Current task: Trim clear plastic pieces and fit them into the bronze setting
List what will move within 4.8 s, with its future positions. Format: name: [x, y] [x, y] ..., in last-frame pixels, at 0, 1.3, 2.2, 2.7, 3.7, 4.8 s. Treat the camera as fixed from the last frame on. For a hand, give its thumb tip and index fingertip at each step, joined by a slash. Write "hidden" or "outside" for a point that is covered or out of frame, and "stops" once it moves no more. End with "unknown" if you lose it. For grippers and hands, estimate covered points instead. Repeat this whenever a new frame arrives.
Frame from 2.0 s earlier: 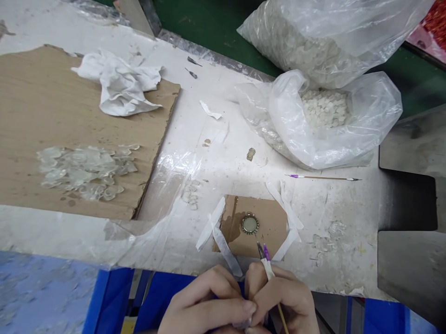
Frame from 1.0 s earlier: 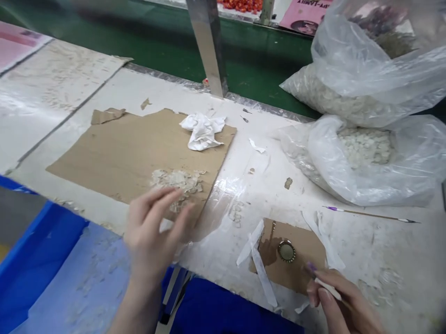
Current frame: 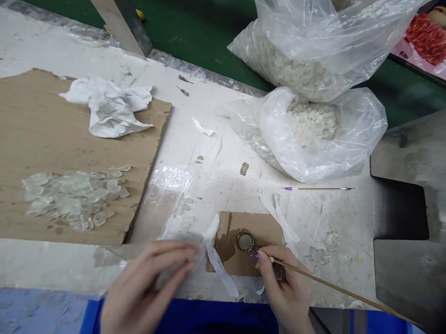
wooden-handled tool with purple and black tips: [324, 282] [324, 296] [331, 305] outside outside outside
small clear plastic piece: [169, 275] [213, 315] [221, 308] [225, 328] hidden [227, 331]
left hand: [183, 254]/[193, 254] [209, 312]/[223, 309] [225, 311]/[226, 310] outside unknown
right hand: [262, 250]/[255, 257] [262, 251]/[256, 263] [279, 273]/[267, 287] [268, 325]/outside [280, 305]/[264, 317] outside

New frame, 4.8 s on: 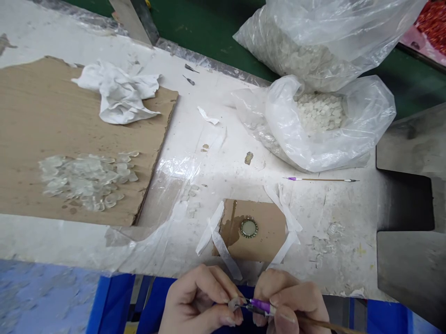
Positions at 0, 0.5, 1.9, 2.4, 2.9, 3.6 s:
small clear plastic piece: [234, 303] [234, 304] [234, 314] [235, 316] [232, 314] [231, 301]
left hand: [230, 320]/[219, 305] [230, 317]/[219, 304] [244, 329]/[242, 310] [244, 333]/[244, 313] [239, 333]/[235, 308] [221, 313]/[223, 300]
right hand: [282, 315]/[264, 318] [280, 302]/[265, 311] [294, 323]/[271, 318] unknown

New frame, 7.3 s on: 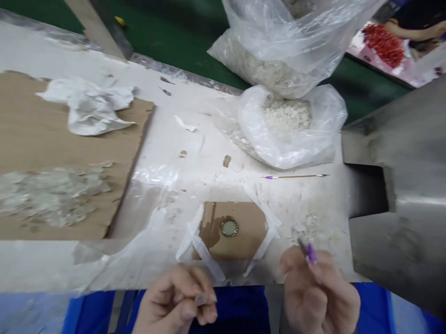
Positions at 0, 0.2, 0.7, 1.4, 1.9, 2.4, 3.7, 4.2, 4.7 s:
wooden-handled tool with purple and black tips: [324, 283] [348, 265] [331, 260] [285, 290] [283, 294] [284, 285] [265, 293] [277, 302] [289, 310]
small clear plastic piece: [201, 300] [206, 304] [216, 314] [231, 328] [234, 328] [232, 319] hidden hidden [230, 328]
right hand: [314, 287]/[305, 267] [332, 224]/[323, 221] [315, 223]/[305, 221] outside/[281, 302] outside/[277, 307] outside/[281, 303] outside/[262, 308] unknown

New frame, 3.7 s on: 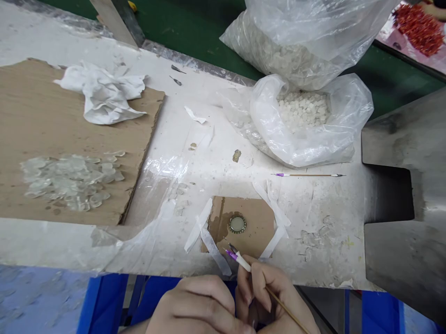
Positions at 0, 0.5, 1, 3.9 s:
wooden-handled tool with purple and black tips: [273, 296] [285, 305] [297, 315] hidden
small clear plastic piece: hidden hidden [237, 329] [211, 308]

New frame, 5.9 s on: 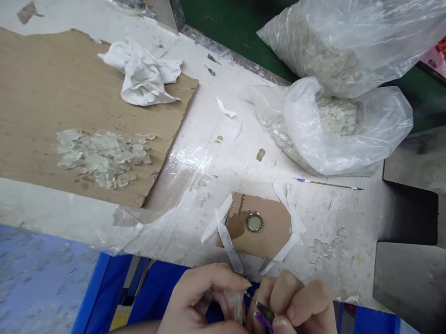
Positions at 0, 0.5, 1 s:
wooden-handled tool with purple and black tips: [268, 325] [289, 311] [309, 298]

